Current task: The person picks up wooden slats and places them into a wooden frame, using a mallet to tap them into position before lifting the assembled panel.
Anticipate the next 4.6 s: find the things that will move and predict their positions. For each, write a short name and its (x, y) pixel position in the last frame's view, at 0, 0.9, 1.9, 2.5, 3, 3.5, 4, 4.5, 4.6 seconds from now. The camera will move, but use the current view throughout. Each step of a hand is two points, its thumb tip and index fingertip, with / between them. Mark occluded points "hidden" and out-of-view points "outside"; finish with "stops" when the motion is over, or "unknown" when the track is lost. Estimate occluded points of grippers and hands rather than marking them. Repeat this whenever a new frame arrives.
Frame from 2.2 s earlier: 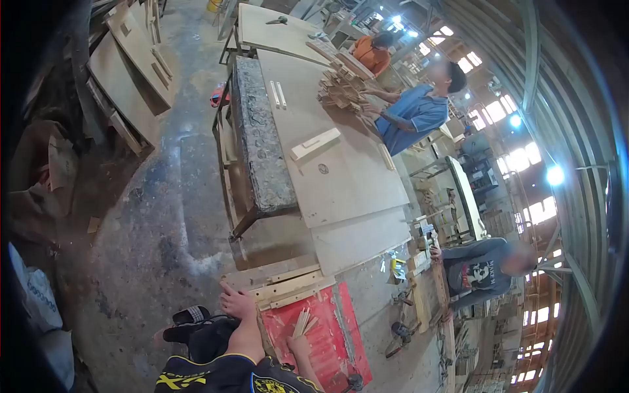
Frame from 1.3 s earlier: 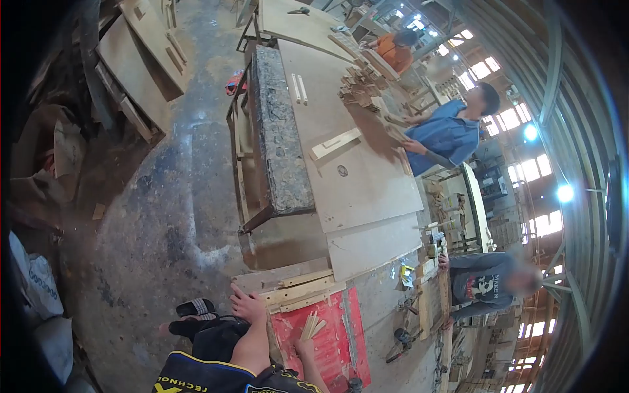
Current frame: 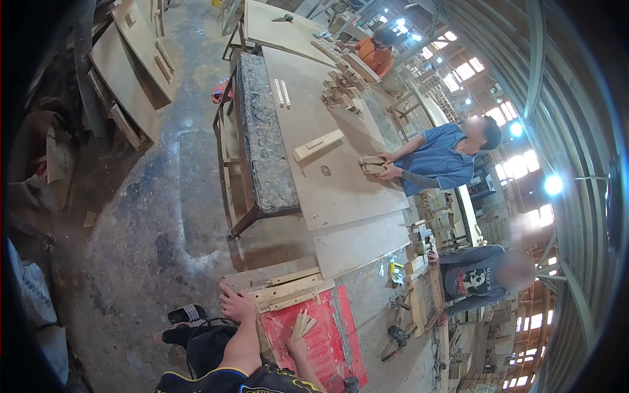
bundle of short wooden slats: (301, 328) (301, 329) (301, 330) (301, 328) (302, 328) (297, 331) (316, 331) (331, 330) (311, 334)
right hand: (289, 341)/(293, 342) (289, 340)/(298, 340) (289, 340)/(294, 344) (280, 329)/(285, 331) (280, 325)/(285, 326) (281, 340)/(287, 340) (300, 339)/(302, 344) (316, 336)/(316, 338) (298, 342)/(301, 346)

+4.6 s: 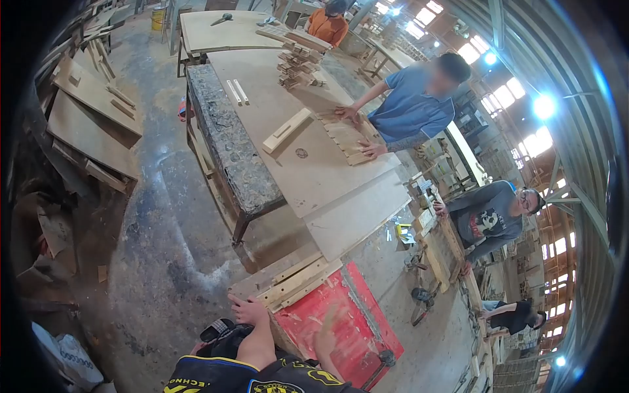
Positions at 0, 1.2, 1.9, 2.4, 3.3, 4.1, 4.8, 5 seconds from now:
bundle of short wooden slats: (329, 320) (339, 254) (390, 263) (366, 235) (390, 244) (347, 295) (320, 310) (317, 312)
right hand: (318, 332)/(323, 334) (311, 271)/(330, 261) (334, 249)/(334, 254) (328, 245)/(326, 249) (363, 251)/(363, 258) (336, 302)/(343, 302) (320, 325)/(327, 325) (314, 328)/(321, 328)

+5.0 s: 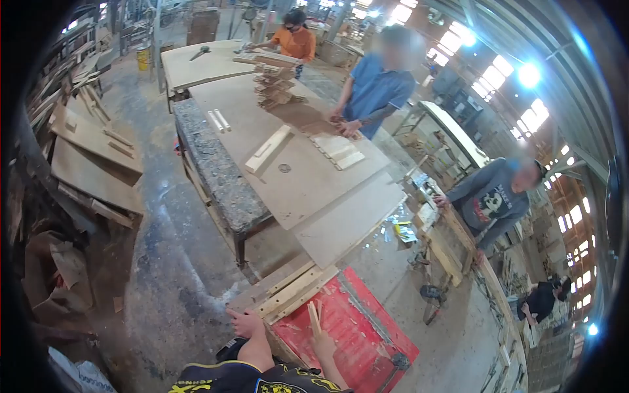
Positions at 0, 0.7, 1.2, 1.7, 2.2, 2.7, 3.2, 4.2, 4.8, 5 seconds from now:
bundle of short wooden slats: (316, 320) (331, 331) (342, 331) (331, 340) (333, 338) (324, 339) (353, 351) (307, 179) (310, 169) (308, 170)
left hand: (244, 313)/(225, 311) (243, 312)/(223, 310) (243, 314)/(223, 310) (240, 310)/(219, 305) (243, 311)/(222, 308) (244, 313)/(223, 311) (200, 299)/(200, 309) (245, 134)/(244, 137) (251, 131)/(247, 135) (250, 131)/(245, 134)
right hand: (313, 337)/(321, 336) (327, 344)/(336, 345) (329, 342)/(337, 343) (322, 353)/(329, 354) (323, 351)/(330, 351) (315, 354)/(323, 355) (343, 352)/(345, 356) (288, 179)/(286, 183) (302, 173)/(309, 175) (301, 175)/(307, 176)

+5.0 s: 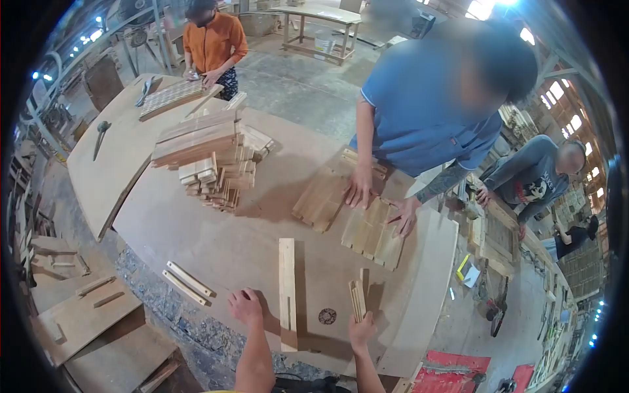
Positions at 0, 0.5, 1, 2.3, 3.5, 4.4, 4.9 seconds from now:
bundle of short wooden slats: (358, 302) (352, 304) (364, 299) (355, 298) (360, 316) (351, 350) outside
left hand: (243, 291)/(240, 295) (246, 291)/(242, 297) (246, 290)/(242, 295) (245, 291)/(242, 296) (244, 292)/(240, 295) (247, 298)/(249, 300) outside
right hand: (354, 316)/(364, 316) (352, 318)/(361, 319) (357, 315)/(365, 318) (350, 313)/(359, 316) (358, 331)/(368, 330) (346, 366)/(355, 366) outside

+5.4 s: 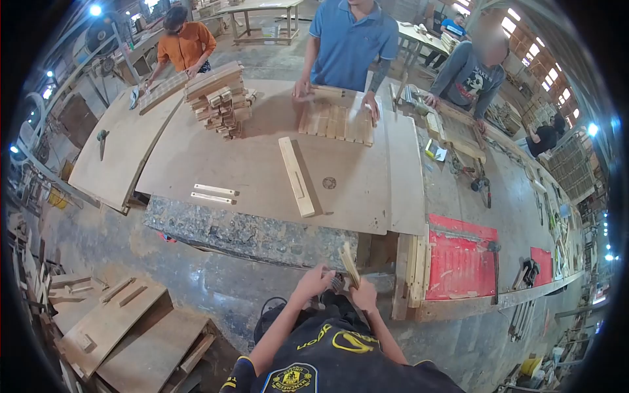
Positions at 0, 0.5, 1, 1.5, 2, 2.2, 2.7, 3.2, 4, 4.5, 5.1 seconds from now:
bundle of short wooden slats: (350, 267) (370, 289) (452, 322) (483, 352) (501, 310) (502, 294) (489, 271) (485, 278) (490, 282) (500, 339) (494, 352)
left hand: (333, 273)/(327, 269) (381, 278)/(385, 280) (470, 332)/(465, 333) (488, 362)/(488, 355) (503, 316)/(499, 316) (504, 299)/(501, 296) (492, 277)/(488, 273) (488, 281)/(485, 280) (491, 292)/(486, 288) (495, 344)/(497, 341) (490, 355)/(491, 352)
right hand: (351, 286)/(358, 283) (364, 310)/(361, 309) (452, 332)/(443, 318) (478, 356)/(475, 344) (489, 347)/(486, 346) (498, 335)/(495, 334) (509, 303)/(500, 309) (509, 301)/(501, 311) (506, 300)/(499, 306) (424, 383)/(416, 383) (407, 360)/(400, 360)

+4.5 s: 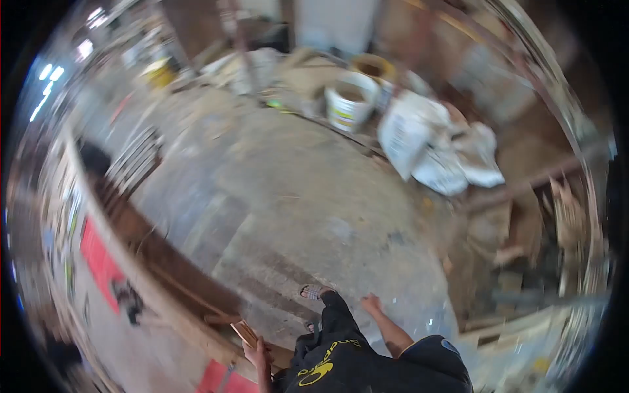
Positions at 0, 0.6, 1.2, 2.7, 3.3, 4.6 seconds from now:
bundle of short wooden slats: (247, 335) (258, 311) outside outside outside outside
left hand: (260, 335)/(253, 333) (269, 316)/(263, 314) outside outside outside outside
right hand: (361, 296)/(366, 297) (361, 327)/(365, 327) (215, 307)/(228, 308) (203, 347)/(218, 339) (202, 347)/(218, 337) (204, 345)/(216, 332)

